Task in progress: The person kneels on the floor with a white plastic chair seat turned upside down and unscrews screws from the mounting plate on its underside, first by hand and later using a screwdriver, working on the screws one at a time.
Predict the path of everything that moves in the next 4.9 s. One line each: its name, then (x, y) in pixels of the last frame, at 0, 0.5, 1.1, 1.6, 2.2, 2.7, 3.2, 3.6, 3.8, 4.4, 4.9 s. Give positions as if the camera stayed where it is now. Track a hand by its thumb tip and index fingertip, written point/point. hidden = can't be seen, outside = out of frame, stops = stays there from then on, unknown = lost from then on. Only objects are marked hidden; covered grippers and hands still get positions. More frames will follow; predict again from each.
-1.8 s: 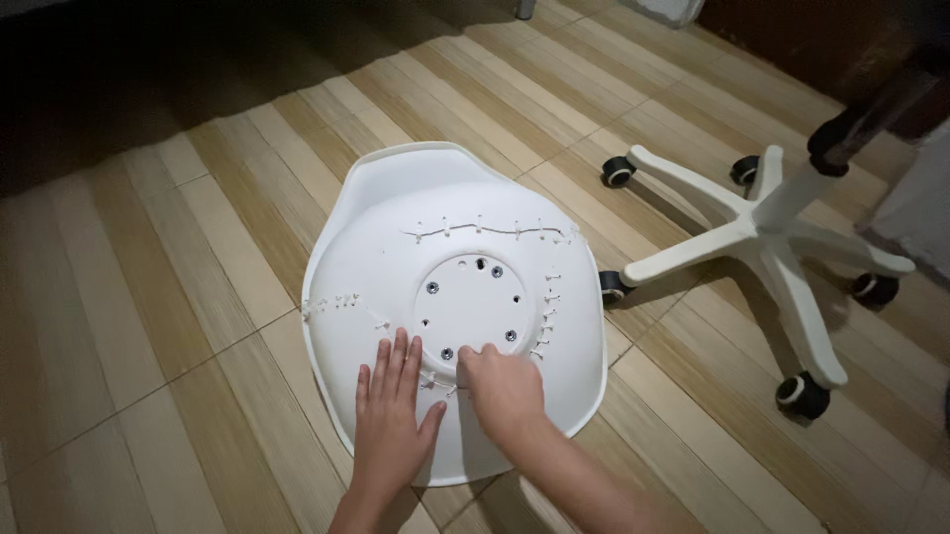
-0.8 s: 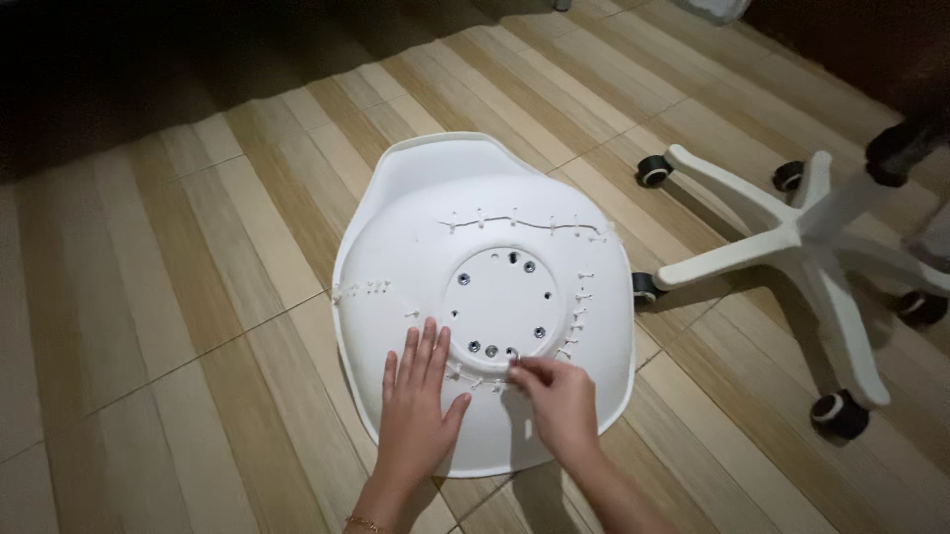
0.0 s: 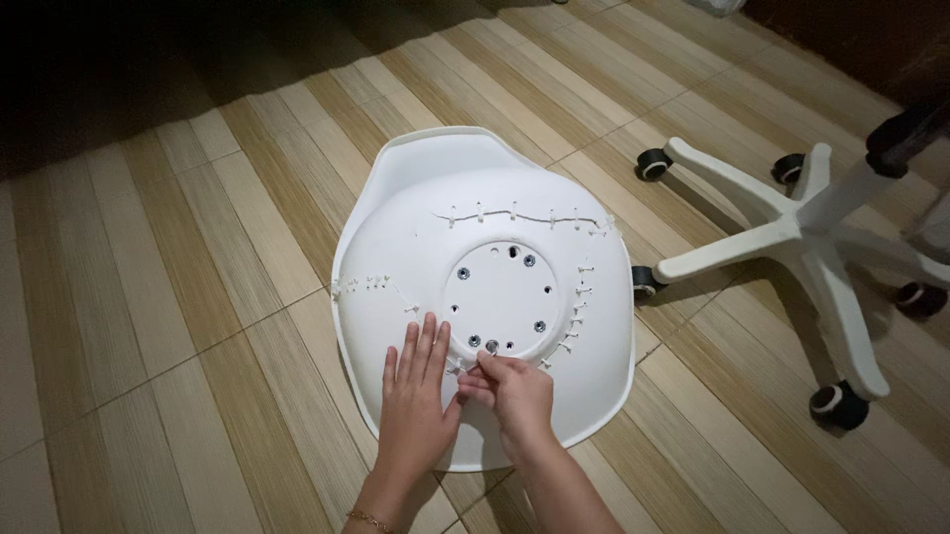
metal hex key: (488, 359) (478, 352) (476, 346) (493, 352) (505, 344) (491, 355) (490, 356) (488, 357) (482, 356) (495, 350) (498, 354)
right hand: (485, 352)/(477, 362) (483, 344)/(471, 349) (484, 334)/(471, 336) (493, 361)/(492, 357) (506, 355)/(506, 353) (484, 354)/(483, 367) (488, 353)/(485, 367) (487, 349)/(482, 364) (483, 340)/(474, 360) (509, 361)/(501, 353) (489, 356)/(489, 366)

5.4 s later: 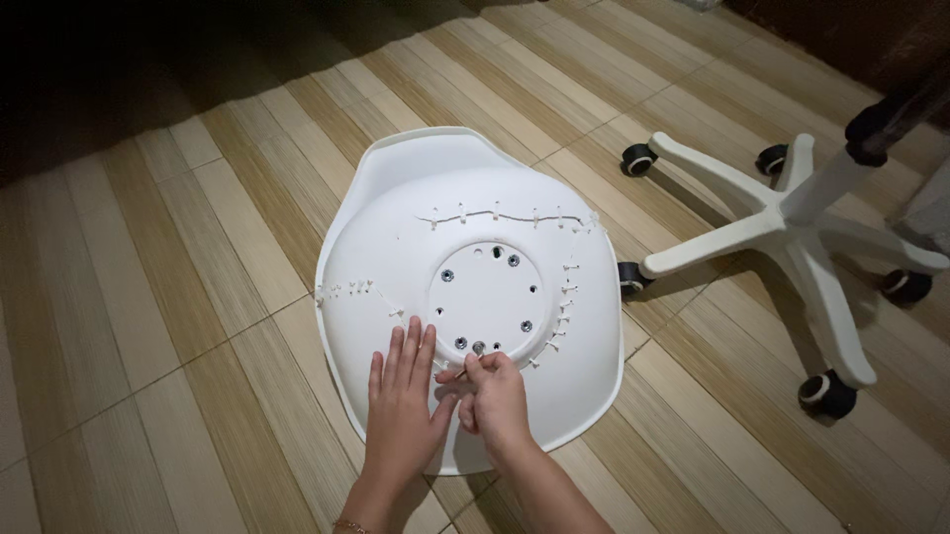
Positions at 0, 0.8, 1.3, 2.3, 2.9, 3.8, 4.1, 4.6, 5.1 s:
metal hex key: (473, 362) (472, 360) (462, 363) (475, 364) (493, 354) (491, 350) (489, 348) stops
left hand: (457, 393)/(426, 327) (454, 396)/(425, 328) (452, 399)/(427, 327) (471, 372)/(468, 373) (457, 367)/(457, 356) (454, 356)/(455, 345) stops
right hand: (474, 351)/(472, 367) (469, 348)/(461, 361) (467, 349)/(459, 366) (478, 387)/(482, 370) (504, 362)/(505, 356) (502, 361)/(505, 355) (503, 357)/(501, 348) (510, 358)/(494, 339) (485, 346)/(492, 354)

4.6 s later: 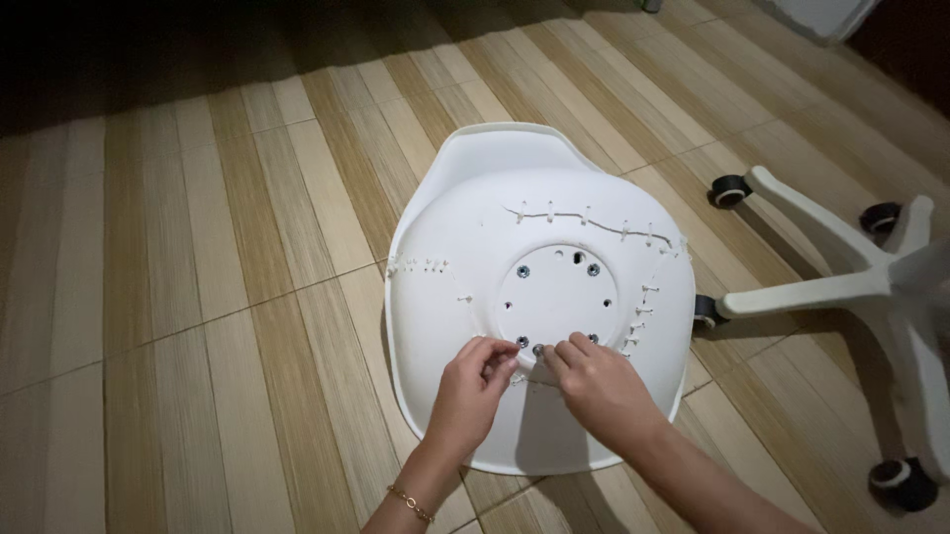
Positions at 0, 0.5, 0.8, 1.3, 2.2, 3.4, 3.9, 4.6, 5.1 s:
metal hex key: (545, 355) (542, 359) (539, 363) (540, 355) hidden (544, 369) (539, 380) (562, 391) (553, 371)
left hand: (516, 359)/(517, 354) (514, 358)/(516, 351) (512, 357)/(515, 351) (522, 361)/(523, 349) (530, 370)/(547, 345) (529, 362)/(557, 366) (532, 375)/(537, 403) (554, 389)/(538, 393) (544, 368)/(546, 378)
right hand: (568, 377)/(555, 354) (544, 359)/(548, 369) (543, 360)/(539, 368) (550, 359)/(541, 349) (544, 366)/(542, 351) (558, 387)/(557, 368) (539, 385)/(534, 367) (566, 391)/(564, 382) (568, 378)/(562, 370)

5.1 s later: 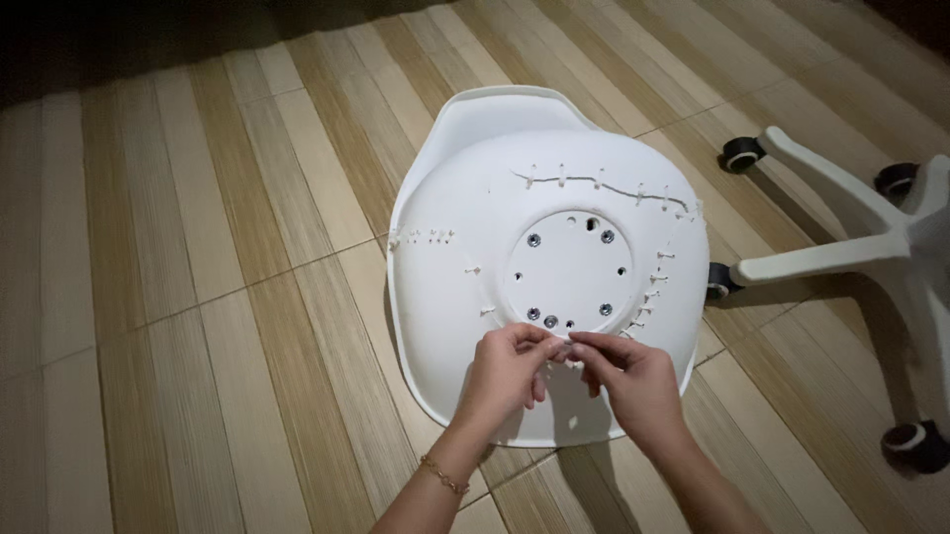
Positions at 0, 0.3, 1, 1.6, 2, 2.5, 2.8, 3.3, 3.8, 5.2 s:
metal hex key: (564, 343) (567, 323) stops
left hand: (555, 340)/(556, 350) (519, 308)/(514, 305) (504, 301)/(496, 297) stops
right hand: (579, 350)/(572, 341) (578, 335)/(579, 324) (564, 319)/(568, 328) (562, 327)/(574, 334) (568, 316)/(546, 336) (561, 317)/(582, 348) (581, 316)/(557, 336) (563, 329)/(576, 353) (568, 325)/(559, 351) (562, 321)/(571, 343)

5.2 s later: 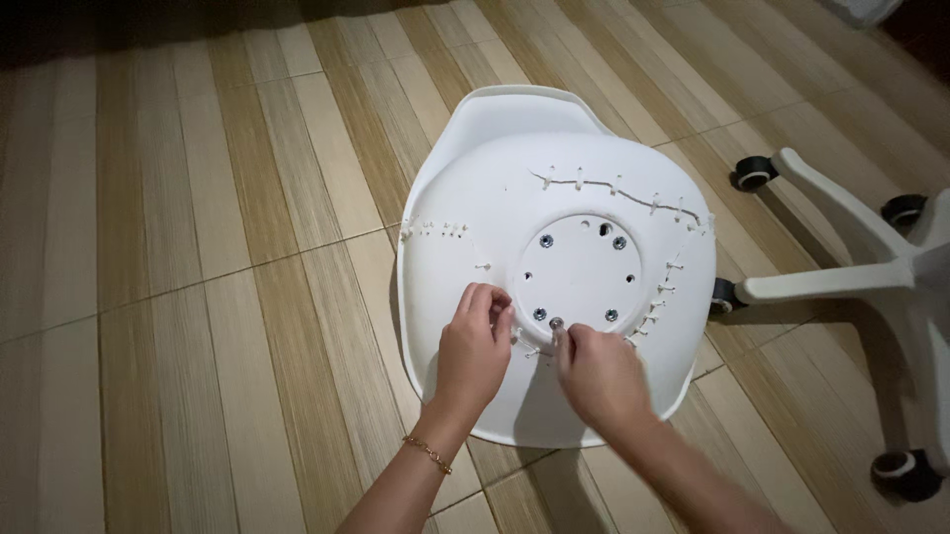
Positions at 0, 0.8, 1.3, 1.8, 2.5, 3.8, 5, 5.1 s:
left hand: (509, 308)/(503, 306) (510, 308)/(505, 305) (510, 308)/(503, 305) (510, 308)/(504, 305) (510, 309)/(505, 306) (480, 298)/(468, 292) (394, 255)/(427, 273) (393, 253)/(431, 270)
right hand: (562, 331)/(569, 353) (547, 352)/(582, 350) (578, 318)/(562, 351) (564, 340)/(584, 369) (557, 332)/(573, 367) (561, 330)/(569, 359) (580, 337)/(552, 361) (583, 331)/(556, 360)

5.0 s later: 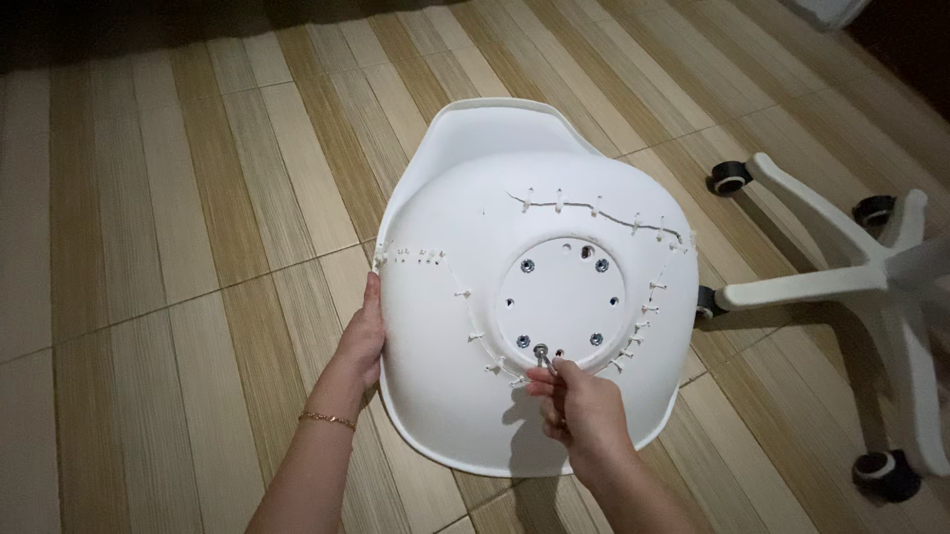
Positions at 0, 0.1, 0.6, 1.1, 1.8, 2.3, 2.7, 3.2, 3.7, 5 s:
right hand: (564, 356)/(537, 380) (566, 350)/(540, 379) (556, 356)/(533, 378) (538, 360)/(560, 376) (544, 369)/(565, 374) (550, 364)/(549, 373) (555, 350)/(547, 377) (562, 360)/(549, 372) (541, 361)/(557, 381) (549, 362)/(547, 380)

